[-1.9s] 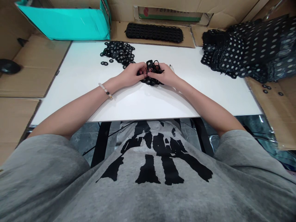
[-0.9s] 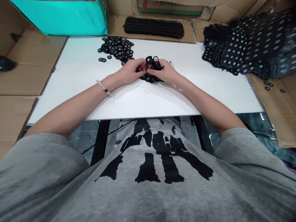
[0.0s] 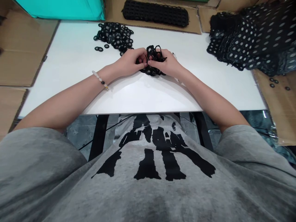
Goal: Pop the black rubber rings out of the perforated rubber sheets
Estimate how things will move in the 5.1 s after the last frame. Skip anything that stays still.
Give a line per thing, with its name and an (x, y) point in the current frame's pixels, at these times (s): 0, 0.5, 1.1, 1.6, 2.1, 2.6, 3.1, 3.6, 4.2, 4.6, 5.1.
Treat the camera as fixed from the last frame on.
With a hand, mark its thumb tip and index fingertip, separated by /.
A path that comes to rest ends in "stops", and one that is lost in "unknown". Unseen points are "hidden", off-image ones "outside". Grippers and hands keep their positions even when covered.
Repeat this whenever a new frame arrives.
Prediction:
left hand: (144, 67)/(143, 64) (150, 67)/(143, 64) (150, 67)/(144, 65) (147, 67)/(144, 64) (145, 67)/(144, 64) (145, 68)/(145, 64) (145, 66)/(144, 65) (149, 67)/(145, 65) stops

